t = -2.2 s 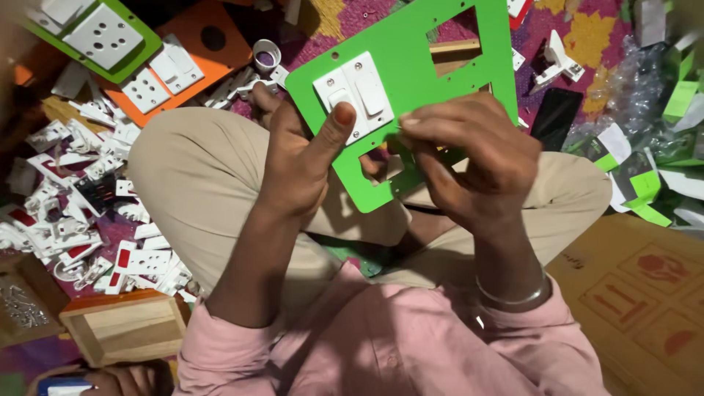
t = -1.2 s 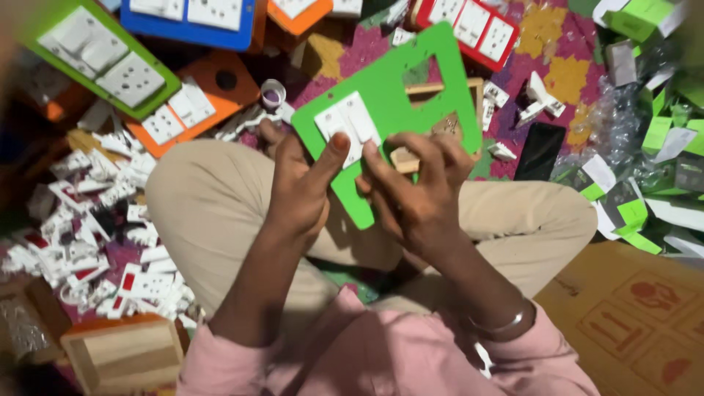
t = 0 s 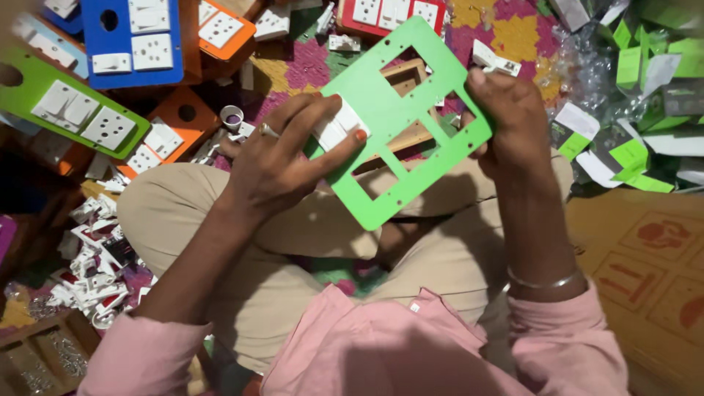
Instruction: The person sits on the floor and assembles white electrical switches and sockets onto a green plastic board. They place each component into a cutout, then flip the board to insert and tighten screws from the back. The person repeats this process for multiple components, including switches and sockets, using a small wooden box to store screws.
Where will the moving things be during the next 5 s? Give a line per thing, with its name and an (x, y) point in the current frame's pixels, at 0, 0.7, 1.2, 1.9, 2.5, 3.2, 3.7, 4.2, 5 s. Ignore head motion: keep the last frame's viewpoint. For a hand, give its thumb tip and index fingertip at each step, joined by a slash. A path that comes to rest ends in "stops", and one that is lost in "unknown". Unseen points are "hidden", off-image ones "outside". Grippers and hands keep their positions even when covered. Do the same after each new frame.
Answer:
green plastic switch board: (396, 123) (269, 76) (300, 79) (305, 83) (311, 79) (308, 82) (307, 86) (304, 88) (283, 106)
left hand: (331, 149)/(361, 131) (258, 128)/(267, 109) (280, 129)/(293, 112) (287, 130)/(305, 114) (287, 128)/(305, 112) (287, 131)/(303, 116) (286, 130)/(305, 117) (287, 131)/(306, 118) (272, 125)/(284, 109)
right hand: (482, 77)/(466, 104) (399, 101)/(398, 93) (395, 90)/(401, 85) (332, 130)/(337, 112) (327, 136)/(338, 120) (336, 132)/(336, 118) (333, 133)/(336, 119) (334, 138)/(337, 130) (374, 129)/(377, 125)

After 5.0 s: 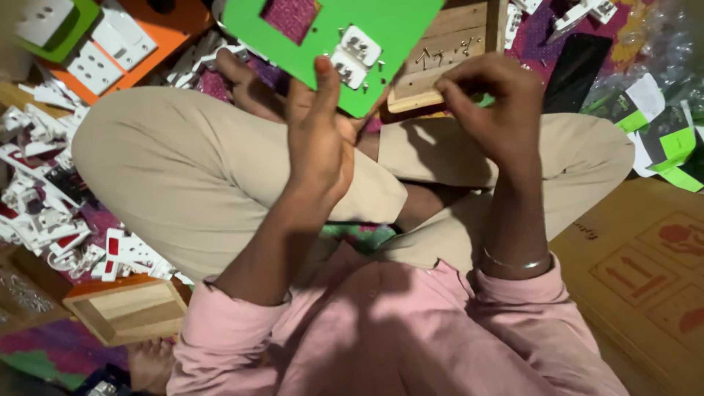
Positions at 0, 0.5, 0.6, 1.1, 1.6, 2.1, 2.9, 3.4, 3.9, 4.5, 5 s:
green plastic switch board: (336, 33) (275, 50) (272, 57) (290, 34) (367, 34) (373, 42) (369, 47) (366, 46) (360, 41) (360, 39) (353, 32)
left hand: (322, 65)/(331, 34) (269, 63)/(288, 31) (266, 65)/(283, 29) (287, 64)/(303, 26) (349, 79)/(363, 61) (354, 81)/(370, 63) (352, 84)/(367, 66) (349, 83)/(365, 63) (344, 81)/(364, 63) (344, 82)/(363, 60) (338, 78)/(344, 52)
right hand: (441, 82)/(447, 78) (385, 122)/(393, 105) (386, 120)/(393, 109) (382, 124)/(387, 118) (410, 97)/(423, 84) (404, 94)/(415, 85) (402, 93)/(419, 75) (400, 100)/(426, 75) (393, 113)/(419, 85) (393, 115)/(420, 80) (435, 74)/(455, 65)

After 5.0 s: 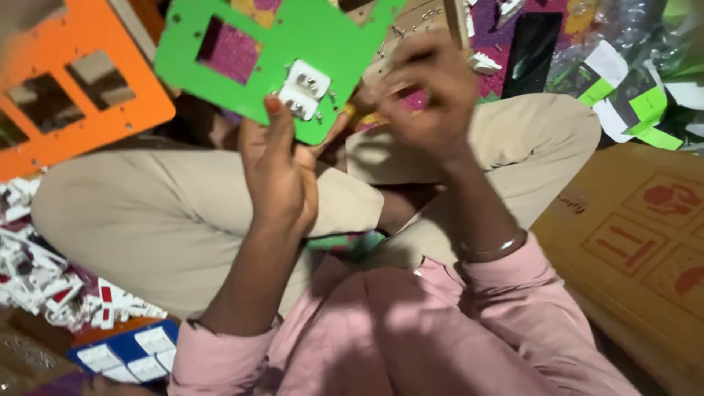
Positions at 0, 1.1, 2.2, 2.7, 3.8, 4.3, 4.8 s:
green plastic switch board: (280, 53) (379, 98) (361, 106) (362, 107) (362, 109) stops
left hand: (273, 100)/(279, 73) (307, 98)/(338, 117) (315, 102)/(348, 106) (317, 103)/(351, 111) (317, 108)/(352, 113) (324, 111)/(356, 123) (323, 110)/(356, 116)
right hand: (373, 79)/(390, 67) (449, 33)/(460, 32) (358, 109)/(360, 93) (359, 103)/(357, 90) (357, 106)/(361, 91) (361, 109)/(365, 94) (366, 109)/(366, 91)

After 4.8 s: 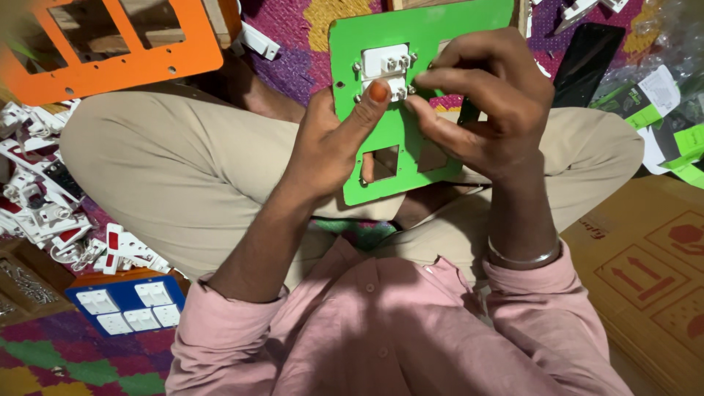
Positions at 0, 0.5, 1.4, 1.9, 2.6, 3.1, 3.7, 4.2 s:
green plastic switch board: (420, 97) (418, 96) (417, 95) (401, 87) (424, 100) (408, 42) (417, 115) (474, 120)
white five-pin socket: (579, 9) (579, 9) (579, 9) (579, 9) (579, 9) (560, 19) (610, 54) (646, 54)
left hand: (378, 88)/(403, 102) (374, 87)/(404, 97) (372, 89)/(398, 99) (370, 85)/(379, 107) (345, 87)/(348, 74) (327, 62)/(338, 52) (383, 61)/(372, 67) outside
right hand: (419, 96)/(425, 76) (404, 122)/(433, 90) (391, 138)/(421, 86) (406, 128)/(443, 82) (518, 105)/(498, 87) (547, 47)/(575, 14) (611, 86)/(614, 69) (632, 93)/(616, 71)

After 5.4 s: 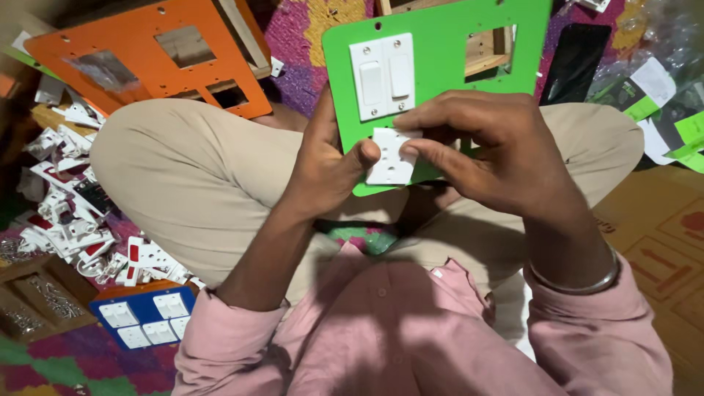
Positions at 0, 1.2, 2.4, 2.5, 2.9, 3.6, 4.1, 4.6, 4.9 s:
green plastic switch board: (435, 77) (420, 73) (359, 36) (367, 36) (380, 36) (388, 28) (301, 29) (308, 13) (335, 5)
white five-pin socket: (393, 156) (379, 141) (341, 100) (345, 101) (354, 106) (358, 116) (301, 98) (308, 93) (325, 85)
left hand: (369, 150)/(364, 78) (379, 140)/(347, 92) (333, 101)/(281, 41) (340, 102)/(292, 40) (351, 115)/(317, 62) (354, 120)/(337, 82) (281, 94)/(230, 46) (289, 91)/(237, 43) (306, 83)/(270, 32)
right hand: (412, 147)/(402, 120) (447, 160)/(481, 152) (438, 13)/outside (451, 8)/outside (440, 106)/(444, 93) (353, 97)/(364, 72) outside/(521, 4) (440, 44)/(448, 42) (462, 62)/(473, 50)

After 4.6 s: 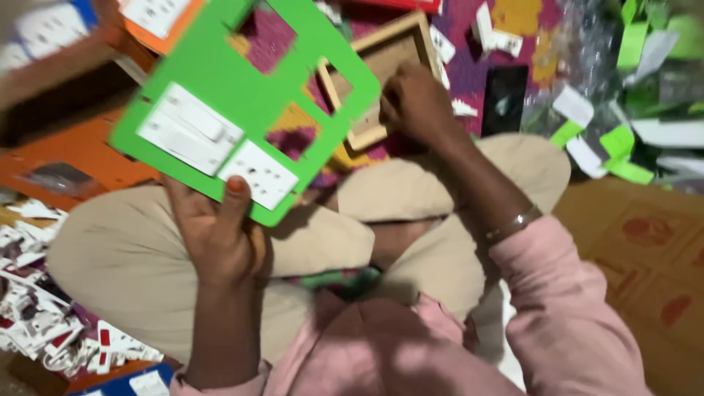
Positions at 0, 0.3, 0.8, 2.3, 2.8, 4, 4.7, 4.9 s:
green plastic switch board: (251, 105) (273, 97) (262, 94) (258, 93) (259, 88) (358, 85) (359, 98) (341, 122)
white five-pin socket: (260, 174) (276, 165) (272, 167) (270, 168) (271, 169) (333, 159) (317, 137) (295, 165)
left hand: (240, 177)/(187, 136) (255, 168)/(218, 123) (255, 173)/(224, 127) (254, 175)/(233, 133) (257, 179)/(243, 139) (319, 194)/(355, 181) (293, 150)/(298, 126) (274, 178)/(278, 158)
right hand: (384, 98)/(392, 95) (397, 127)/(405, 116) (314, 194)/(292, 179) (304, 198)/(294, 187) (305, 195)/(300, 182) (447, 82)/(424, 96) (482, 14)/(428, 42) (470, 30)/(459, 47)

